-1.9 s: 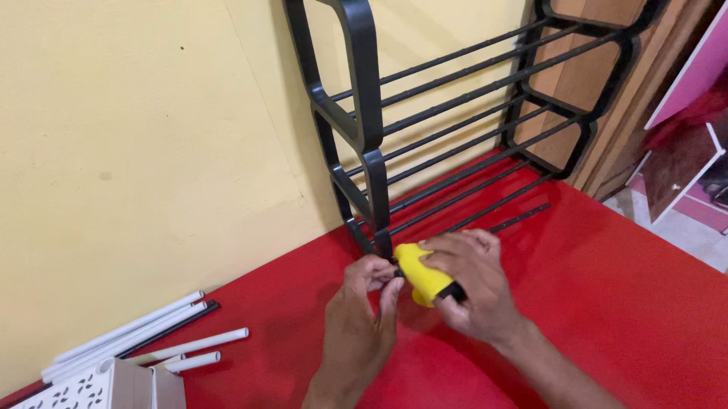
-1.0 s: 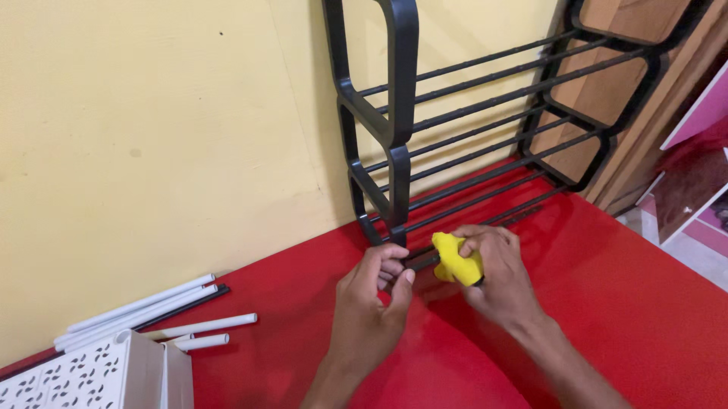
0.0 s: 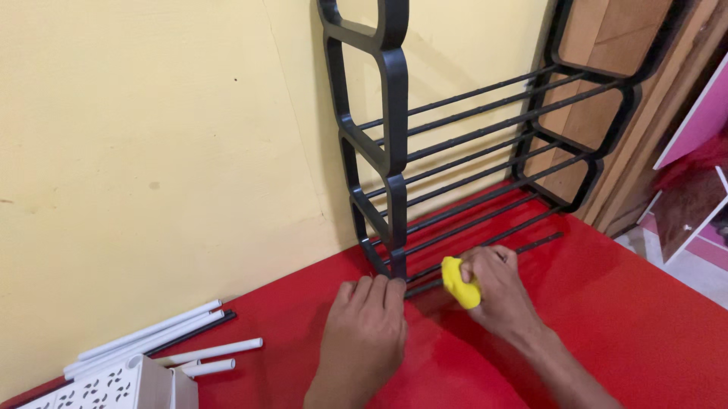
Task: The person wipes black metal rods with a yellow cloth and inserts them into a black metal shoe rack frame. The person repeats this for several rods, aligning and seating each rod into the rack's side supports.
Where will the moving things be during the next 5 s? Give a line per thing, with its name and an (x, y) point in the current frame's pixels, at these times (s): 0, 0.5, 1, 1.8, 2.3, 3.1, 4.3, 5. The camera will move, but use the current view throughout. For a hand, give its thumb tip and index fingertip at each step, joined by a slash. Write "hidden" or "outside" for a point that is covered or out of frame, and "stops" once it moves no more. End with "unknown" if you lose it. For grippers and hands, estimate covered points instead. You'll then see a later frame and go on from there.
yellow and black cloth: (460, 283) (469, 274) (477, 268) (467, 284) (534, 302) stops
black metal rod: (466, 269) (453, 273) (435, 272) (409, 294) (402, 236) (492, 30) (475, 16) (470, 10)
left hand: (396, 314)/(394, 288) (378, 308)/(378, 291) (362, 299)/(347, 304) (390, 313)/(402, 282) (371, 265)/(369, 233) (489, 42)/(484, 41) (475, 26)/(470, 26) (464, 17)/(460, 15)
right hand: (459, 287)/(467, 274) (470, 283)/(473, 265) (477, 267)/(484, 259) (466, 290)/(475, 278) (514, 309)/(517, 280) (628, 113)/(638, 75) (674, 10)/outside (673, 17)/outside

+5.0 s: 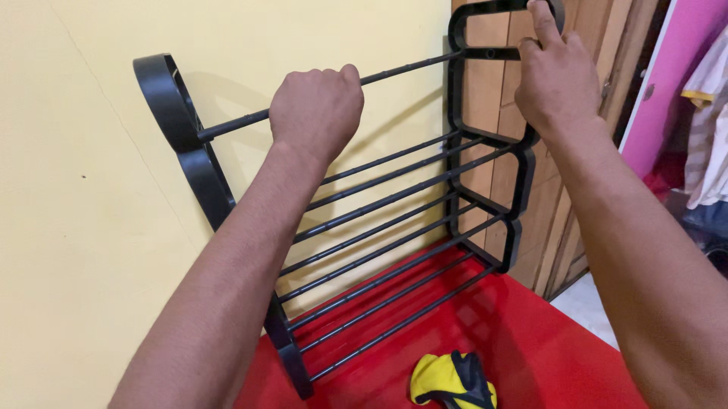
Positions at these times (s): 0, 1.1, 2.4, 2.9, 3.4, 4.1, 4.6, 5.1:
black metal rod: (339, 89) (325, 58) (331, 74) (324, 81) (337, 69) (328, 79) (346, 73) (345, 75)
black shoe rack frame: (381, 199) (368, 197) (373, 196) (372, 195) (373, 197) (357, 208) (372, 197) (369, 200)
left hand: (334, 96)/(331, 94) (333, 57)/(329, 67) (326, 81)/(324, 80) (316, 83)/(318, 84) (333, 89)/(329, 80) (138, 60)/(189, 77) (117, 62)/(177, 78) (103, 71)/(166, 75)
right hand: (542, 76)/(531, 50) (535, 76)/(531, 53) (539, 80)/(531, 51) (538, 73)/(529, 51) (540, 71)/(531, 40) (526, 52)/(519, 51) (269, 101)/(246, 86) (219, 118)/(195, 105)

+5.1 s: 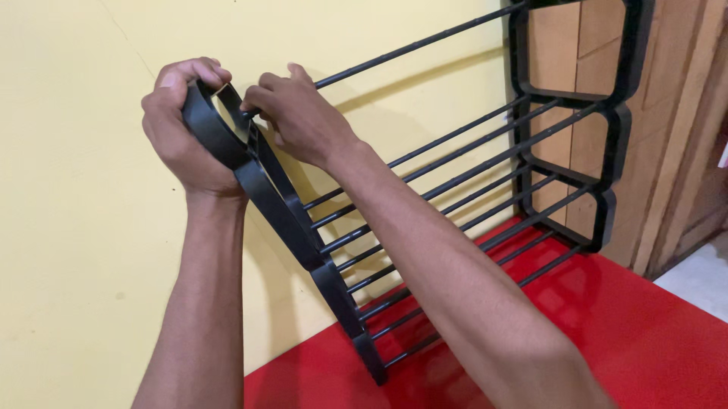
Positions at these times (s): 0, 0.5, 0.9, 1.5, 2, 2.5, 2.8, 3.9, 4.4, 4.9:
black metal rod: (392, 55) (389, 63) (383, 69) (387, 66) (394, 61) (397, 59) (397, 59) (397, 59) (397, 59) hidden
black shoe rack frame: (427, 187) (432, 189) (431, 189) (431, 192) (428, 190) (435, 196) (430, 191) (427, 187) (431, 180) (377, 227)
left hand: (160, 89)/(215, 84) (158, 101)/(205, 98) (156, 102)/(210, 99) (174, 83)/(228, 89) (223, 135)/(233, 103) (236, 145)/(239, 118) (237, 143)/(237, 116) (237, 142)/(236, 106) (258, 177)/(246, 148) (222, 378)/(226, 373)
right hand: (272, 117)/(249, 108) (277, 114)/(256, 108) (287, 120)/(266, 119) (278, 118)/(262, 117) (469, 42)/(447, 14) (568, 24)/outside (557, 34)/outside (559, 42)/outside (514, 65)/(509, 39) (422, 326)/(412, 308)

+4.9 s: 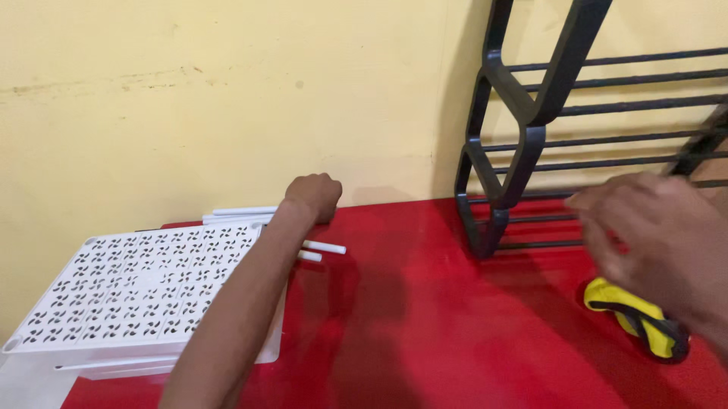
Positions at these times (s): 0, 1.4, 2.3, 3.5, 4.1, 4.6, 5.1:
yellow and black cloth: (632, 318) (632, 318) (634, 303) (514, 290) (527, 295) (512, 314) (511, 314)
black metal rod: hidden (436, 268) (508, 271) (576, 266) (574, 266) (573, 275) (572, 276)
left hand: (326, 205)/(327, 203) (491, 287)/(491, 270) (417, 283)/(417, 267) (467, 288)/(454, 279) (480, 294)/(464, 291) (484, 314)/(481, 309) (485, 317)/(480, 307)
right hand: (584, 228)/(578, 210) (525, 292)/(525, 279) (630, 320)/(634, 288) (513, 307)/(510, 280) (522, 308)/(522, 288) (512, 320)/(518, 303) (519, 324)/(519, 304)

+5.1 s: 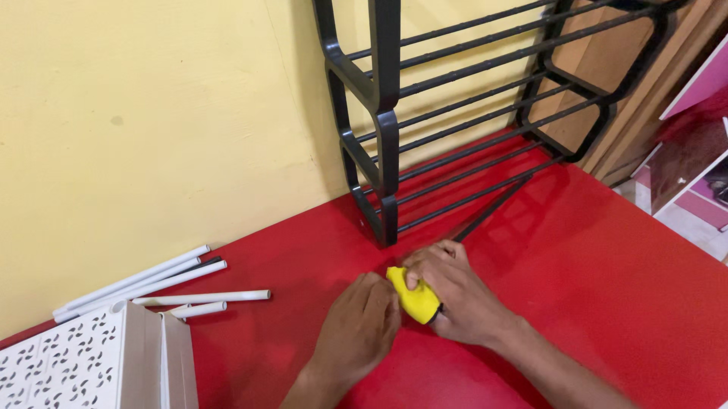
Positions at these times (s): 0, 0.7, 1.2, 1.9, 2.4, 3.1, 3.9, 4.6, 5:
yellow and black cloth: (414, 295) (440, 267) (451, 260) (457, 257) (454, 259) (424, 293) (463, 257) (444, 275) (467, 255)
black metal rod: (457, 240) (462, 243) (453, 248) (455, 247) (464, 244) (468, 250) (475, 239) (467, 246) (424, 268)
left hand: (398, 305)/(390, 298) (385, 299)/(388, 275) (386, 289)/(389, 280) (395, 300)/(396, 280) (384, 311)/(389, 280) (386, 312)/(387, 282) (381, 310)/(378, 294) (389, 295)/(382, 285) (403, 289)/(395, 275)
right hand: (431, 298)/(422, 281) (450, 277)/(440, 255) (456, 270)/(450, 248) (457, 266)/(454, 245) (457, 267)/(453, 248) (441, 293)/(430, 276) (455, 266)/(455, 253) (446, 278)/(448, 261) (462, 261)/(466, 244)

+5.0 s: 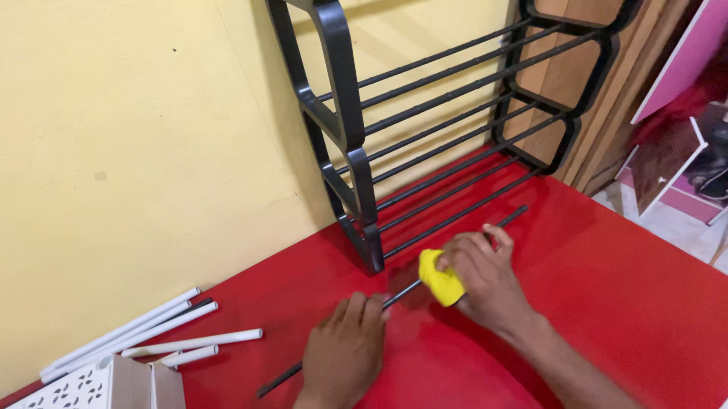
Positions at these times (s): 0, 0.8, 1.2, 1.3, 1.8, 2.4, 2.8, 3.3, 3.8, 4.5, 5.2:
yellow and black cloth: (440, 277) (475, 250) (460, 266) (477, 251) (481, 246) (494, 242) (480, 250) (469, 263) (437, 293) (469, 258) (466, 265)
black metal rod: (403, 293) (405, 280) (390, 288) (390, 287) (377, 283) (375, 286) (367, 287) (363, 289) (391, 300) (429, 269) (472, 258)
left hand: (383, 316)/(375, 303) (401, 289)/(395, 283) (398, 294)/(390, 287) (399, 292)/(389, 288) (391, 287)/(383, 277) (391, 286)/(379, 278) (380, 288)/(369, 281) (384, 295)/(385, 280) (414, 298)/(399, 297) (389, 293)/(380, 295) (390, 289)/(388, 276)
right hand: (442, 282)/(441, 265) (475, 262)/(473, 240) (460, 270)/(464, 253) (470, 261)/(477, 243) (479, 254)/(484, 237) (489, 251)/(495, 231) (480, 259)/(485, 238) (476, 276)/(469, 250) (446, 294)/(445, 273) (467, 259)/(475, 243) (469, 271)/(467, 247)

